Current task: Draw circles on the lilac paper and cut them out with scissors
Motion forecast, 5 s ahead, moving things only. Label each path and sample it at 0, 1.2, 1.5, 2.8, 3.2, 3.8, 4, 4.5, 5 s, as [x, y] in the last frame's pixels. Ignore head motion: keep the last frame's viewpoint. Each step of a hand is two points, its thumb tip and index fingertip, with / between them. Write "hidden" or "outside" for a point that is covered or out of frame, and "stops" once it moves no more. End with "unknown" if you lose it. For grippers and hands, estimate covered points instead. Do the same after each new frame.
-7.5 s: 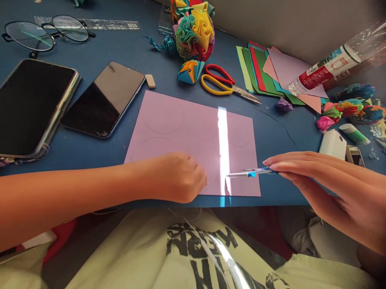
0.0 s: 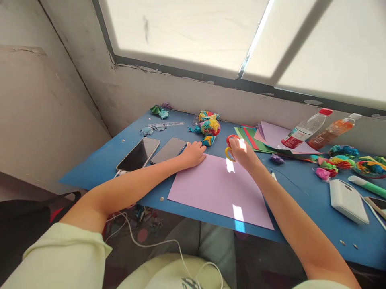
lilac paper sheet with drawn circles: [218, 187] [218, 187] [218, 187] [211, 176] [206, 173] [205, 173] [206, 179] [213, 187] [204, 170]
scissors with red and yellow handles: hidden [229, 154] [230, 155] [247, 148] [244, 148] [249, 150] [249, 149] [249, 150] [252, 152]
left hand: [206, 157]/[203, 152] [210, 146]/[209, 151] [215, 150]/[209, 157] [204, 152]/[204, 153] [208, 159]/[202, 150] [210, 154]/[205, 142] [208, 154]/[201, 148] [213, 165]/[208, 165] [211, 155]/[206, 153]

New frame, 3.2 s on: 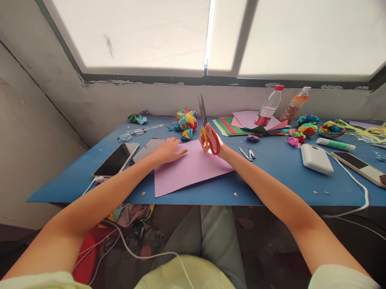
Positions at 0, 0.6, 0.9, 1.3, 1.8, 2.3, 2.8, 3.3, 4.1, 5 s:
lilac paper sheet with drawn circles: [191, 166] [189, 166] [191, 171] [198, 176] [186, 161] [170, 128] [172, 135] [146, 100] [150, 111] [143, 110]
scissors with red and yellow handles: [206, 126] [209, 127] [208, 125] [209, 127] [210, 126] [204, 129] [202, 131] [194, 136] hidden [190, 141]
left hand: [187, 150]/[181, 145] [187, 145]/[182, 136] [185, 146]/[180, 142] [189, 153]/[187, 155] [185, 143]/[182, 144] [161, 118]/[163, 120] [171, 136]/[172, 132] [131, 102]/[134, 97] [139, 106]/[146, 103] [171, 121]/[164, 119]
right hand: [205, 123]/[202, 139] [214, 119]/[200, 137] [213, 120]/[200, 137] [213, 123]/[200, 138] [217, 120]/[202, 135] [205, 125]/[198, 142] [201, 127]/[197, 144] [194, 131]/[190, 149] unknown

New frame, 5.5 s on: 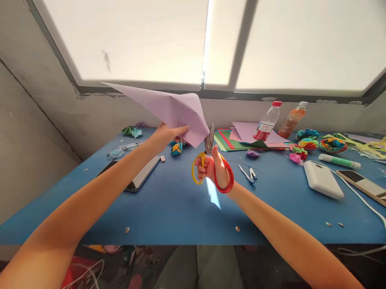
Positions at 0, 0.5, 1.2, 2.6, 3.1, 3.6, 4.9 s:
lilac paper sheet with drawn circles: [169, 110] [163, 124] [149, 143] [154, 145] [153, 145] [147, 147] [157, 141]
scissors with red and yellow handles: [209, 151] [203, 156] [196, 163] [194, 167] [194, 167] [197, 167] [200, 165]
left hand: [190, 129]/[185, 127] [179, 139]/[174, 142] [181, 145]/[177, 156] [186, 152]/[182, 164] [187, 152]/[184, 169] [189, 155]/[186, 171] [190, 155]/[183, 162]
right hand: [218, 143]/[199, 167] [208, 151]/[195, 173] [207, 160]/[185, 183] [206, 163]/[185, 185] [203, 164]/[182, 180] [208, 163]/[188, 184] [209, 164]/[192, 183]

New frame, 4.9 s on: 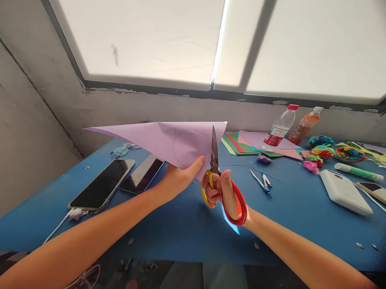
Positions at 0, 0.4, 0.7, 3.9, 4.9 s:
lilac paper sheet with drawn circles: [169, 140] [173, 136] [169, 139] [153, 113] [136, 107]
scissors with red and yellow handles: [215, 169] [215, 168] [215, 168] hidden [216, 153]
left hand: [204, 157]/[197, 164] [203, 156]/[195, 164] [202, 156]/[194, 162] [186, 141]/[183, 134] [178, 133]/[176, 144]

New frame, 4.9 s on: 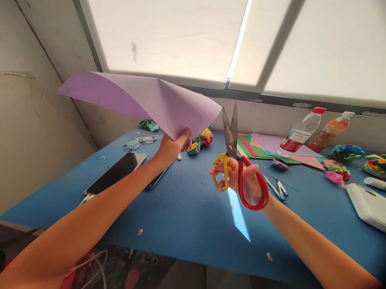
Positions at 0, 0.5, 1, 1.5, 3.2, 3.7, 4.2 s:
lilac paper sheet with drawn circles: [154, 100] [188, 101] [129, 90] [172, 99] [203, 118] [204, 119] [201, 118]
scissors with red and yellow handles: [233, 153] [238, 160] [243, 159] [222, 172] hidden hidden [233, 161]
left hand: [193, 129]/[190, 141] [197, 131]/[188, 143] [184, 124]/[180, 137] [198, 134]/[194, 145] [218, 160]/[209, 173] [218, 159]/[206, 173] [216, 158]/[205, 172]
right hand: [255, 162]/[219, 175] [220, 170]/[222, 181] [259, 166]/[222, 173] [240, 171]/[202, 181] unknown

